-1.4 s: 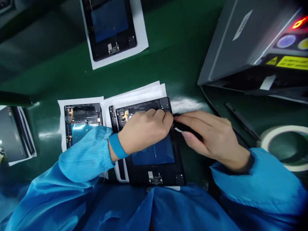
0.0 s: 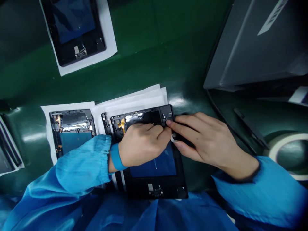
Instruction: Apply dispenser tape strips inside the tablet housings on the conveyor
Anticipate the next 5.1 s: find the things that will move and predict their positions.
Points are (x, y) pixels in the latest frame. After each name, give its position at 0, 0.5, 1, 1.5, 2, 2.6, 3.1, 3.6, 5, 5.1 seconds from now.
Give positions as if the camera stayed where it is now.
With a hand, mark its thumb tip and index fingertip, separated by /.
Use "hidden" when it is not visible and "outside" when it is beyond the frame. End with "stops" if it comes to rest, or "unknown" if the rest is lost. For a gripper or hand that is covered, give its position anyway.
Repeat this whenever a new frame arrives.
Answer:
black tablet housing on white sheet: (75, 22) (75, 22) (75, 22) (75, 22) (75, 22) (75, 22) (75, 22) (75, 22) (90, 139) (127, 157)
small white tape strip: (173, 139) (174, 137) (169, 123) (168, 122) (166, 122) (166, 122) hidden hidden hidden hidden
small white tape strip: hidden hidden hidden hidden hidden (161, 160) (121, 126) (120, 125) hidden hidden
left hand: (165, 133)/(165, 133) (162, 129)/(158, 132) (161, 129)/(158, 132) (161, 128)/(157, 132) (155, 126)/(156, 129) (114, 151)/(111, 136) (119, 148)/(119, 129) (118, 147)/(119, 129) outside outside
right hand: (173, 140)/(168, 123) (173, 139)/(171, 126) (173, 128)/(168, 122) (170, 127)/(168, 123) (303, 148)/outside (173, 163)/(161, 162) (126, 127)/(122, 125) (124, 127)/(123, 125) (157, 151)/(146, 146) (201, 149)/(204, 147)

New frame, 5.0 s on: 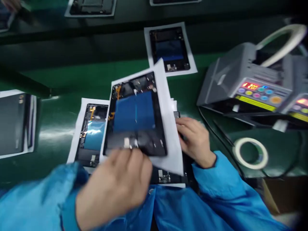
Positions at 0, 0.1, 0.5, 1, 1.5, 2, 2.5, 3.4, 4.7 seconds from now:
black tablet housing on white sheet: (135, 116) (150, 139) (152, 140) (154, 145) stops
small white tape strip: (236, 108) (236, 108) (237, 107) (176, 116) (175, 119) (175, 126) (173, 130) (170, 116) (166, 120)
left hand: (137, 164)/(138, 166) (161, 196)/(161, 191) (161, 186)/(162, 187) (169, 124)/(162, 122) (170, 119)/(166, 121) (168, 130)/(169, 121) (167, 129)/(167, 121) (166, 129)/(167, 122) (143, 133)/(144, 122)
right hand: (176, 131)/(170, 126) (203, 129)/(207, 120) (237, 115)/(238, 105) (179, 119)/(177, 117) (177, 121)/(174, 117) (176, 126)/(171, 118) (174, 130)/(171, 120) (173, 120)/(172, 116) unknown

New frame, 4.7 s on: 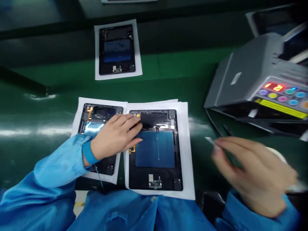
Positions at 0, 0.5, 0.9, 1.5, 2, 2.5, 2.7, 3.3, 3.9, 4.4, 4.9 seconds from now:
black tablet housing on white sheet: (98, 130) (98, 130) (98, 130) (98, 130) (99, 146) (113, 144) (144, 145) (154, 147) stops
small white tape strip: hidden (136, 114) (136, 115) (137, 116) (133, 120) hidden hidden hidden hidden hidden hidden
small white tape strip: (253, 114) (253, 114) (253, 114) (253, 114) (253, 114) (253, 114) (253, 114) (235, 121) (184, 126) (177, 133) (179, 122)
left hand: (143, 138)/(144, 126) (135, 135)/(138, 122) (135, 135)/(137, 122) (134, 137)/(135, 124) (78, 142)/(86, 136) (95, 145)/(95, 127) (135, 145)/(126, 124) (158, 142)/(153, 132) (175, 123)/(173, 124) (168, 128)/(170, 121) (168, 129)/(168, 124)

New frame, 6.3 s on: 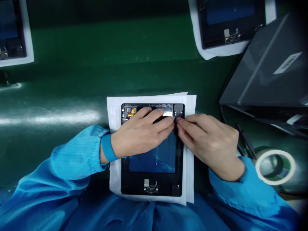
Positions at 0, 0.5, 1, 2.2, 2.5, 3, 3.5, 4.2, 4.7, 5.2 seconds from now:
black tablet housing on white sheet: (9, 22) (9, 22) (9, 22) outside (57, 88) (67, 116) (68, 133) (72, 131) stops
small white tape strip: outside outside outside outside outside outside (238, 128) (130, 112) stops
left hand: (167, 135)/(172, 125) (167, 135)/(171, 126) (166, 134)/(171, 126) (13, 7)/(2, 9) (76, 117)/(77, 120) (82, 160)/(84, 145) (90, 175)/(93, 166) (129, 140)/(128, 119) (129, 138)/(128, 121) (121, 98)/(119, 88)
right hand: (180, 125)/(180, 122) (182, 123)/(182, 120) (182, 126)/(180, 121) (173, 138)/(171, 127) (177, 135)/(172, 125) outside unknown

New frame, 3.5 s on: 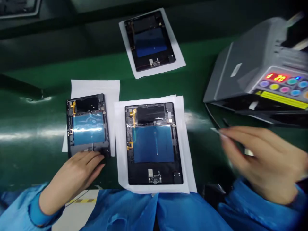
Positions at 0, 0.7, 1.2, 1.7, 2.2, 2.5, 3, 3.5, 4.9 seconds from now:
black tablet housing on white sheet: (89, 128) (91, 121) stops
black tablet housing on white sheet: (150, 41) (150, 41) (150, 41) (150, 41) (124, 46) (149, 127) (147, 141) stops
small white tape strip: (218, 115) (134, 111) (133, 112) (134, 114) (134, 114) hidden hidden hidden hidden
small white tape strip: (253, 106) (253, 106) (253, 106) (253, 106) (253, 106) (253, 106) (256, 103) (172, 107) (167, 131)
left hand: (104, 162)/(106, 157) (135, 133)/(133, 117) (135, 132)/(133, 119) (128, 102)/(126, 95) (128, 64)/(127, 67) (150, 175)/(151, 164) (144, 185)/(151, 182) (165, 124)/(168, 118) (162, 127)/(159, 122)

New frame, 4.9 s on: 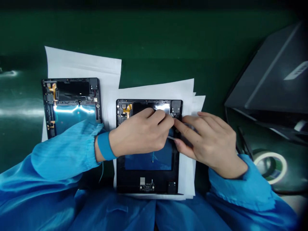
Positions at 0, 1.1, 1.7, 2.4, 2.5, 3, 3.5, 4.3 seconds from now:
small white tape strip: (171, 138) (175, 115) (176, 116) (170, 115) (174, 113) (172, 114) (172, 114) hidden
small white tape strip: outside outside outside outside outside outside (212, 159) (126, 108)
left hand: (167, 132)/(163, 125) (166, 132)/(161, 127) (167, 120)/(161, 124) (161, 124)/(164, 118) (160, 124)/(166, 118) (163, 124)/(168, 113) (122, 135)/(124, 117) (125, 136)/(123, 116)
right hand: (173, 138)/(173, 121) (180, 121)/(177, 115) (177, 123)/(175, 118) (174, 131)/(170, 116) (172, 129)/(167, 116) outside (191, 155)/(188, 150) (129, 112)/(128, 108)

